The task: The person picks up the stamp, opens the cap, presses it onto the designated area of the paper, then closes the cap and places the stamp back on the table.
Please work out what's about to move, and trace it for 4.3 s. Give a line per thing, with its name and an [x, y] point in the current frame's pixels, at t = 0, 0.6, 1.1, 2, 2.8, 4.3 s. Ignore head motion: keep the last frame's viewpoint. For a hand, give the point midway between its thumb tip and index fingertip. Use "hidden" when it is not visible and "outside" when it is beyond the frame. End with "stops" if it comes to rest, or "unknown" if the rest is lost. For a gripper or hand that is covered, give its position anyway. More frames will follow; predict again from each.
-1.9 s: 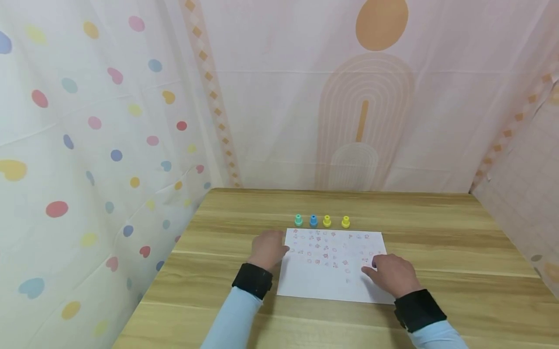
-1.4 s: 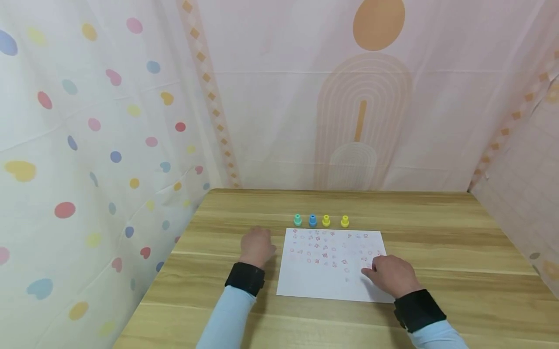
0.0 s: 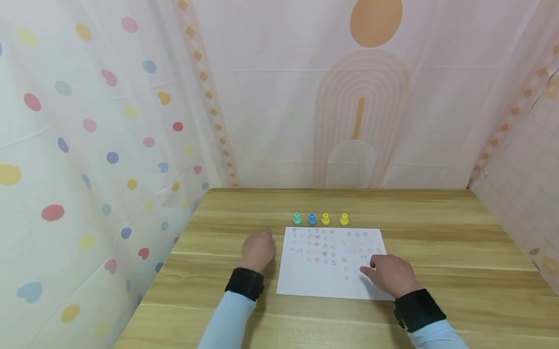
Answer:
blue stamp: hidden [290, 242] [304, 239] [337, 251] [341, 252] [331, 254]
blue stamp cap: hidden hidden [309, 239] [342, 251] [347, 252] [359, 250]
left hand: [260, 240] [277, 239] [292, 239] [324, 251] [329, 251] [321, 255]
right hand: [353, 270] [350, 269] [345, 266] [333, 249] [332, 249] [345, 245]

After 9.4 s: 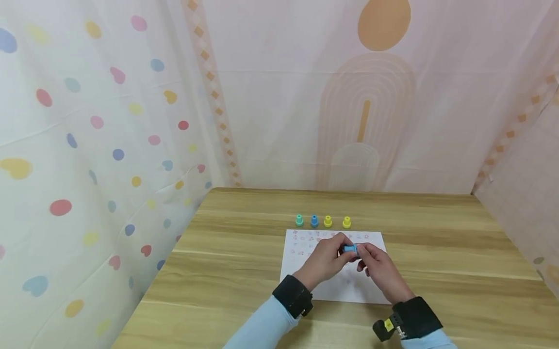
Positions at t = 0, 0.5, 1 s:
right hand: [341, 246] [346, 240] [352, 240]

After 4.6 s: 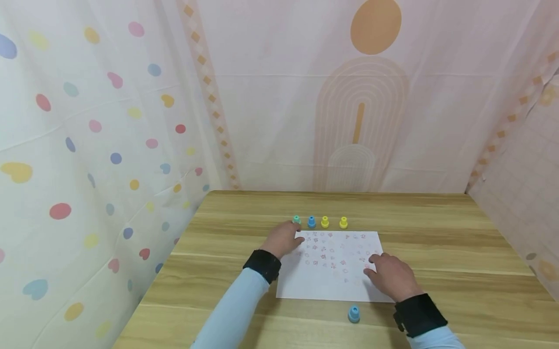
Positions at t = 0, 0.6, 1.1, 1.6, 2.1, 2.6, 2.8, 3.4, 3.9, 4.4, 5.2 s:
mint green stamp: [297, 220] [297, 220] [298, 219] hidden hidden hidden hidden [307, 223] [310, 232] [317, 243] [334, 250]
mint green stamp cap: [297, 225] [297, 225] hidden hidden hidden hidden hidden hidden hidden [321, 244] [339, 252]
left hand: [289, 235] [285, 222] [286, 218] [287, 218] [286, 220] [289, 221] [291, 221] [296, 224] [300, 232] [308, 244] [324, 251]
right hand: [354, 267] [353, 269] [353, 269] [352, 270] [354, 270] [352, 270] [352, 269] [352, 268] [352, 266] [350, 263] [343, 256]

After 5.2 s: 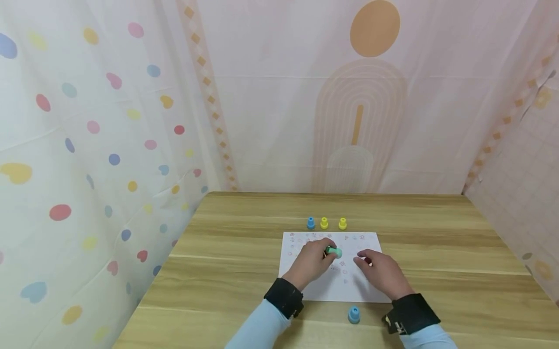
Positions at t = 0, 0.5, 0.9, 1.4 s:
mint green stamp: [334, 251] [346, 255] stops
mint green stamp cap: [339, 253] [352, 256] [353, 257] [357, 255]
left hand: [323, 252] [334, 255] stops

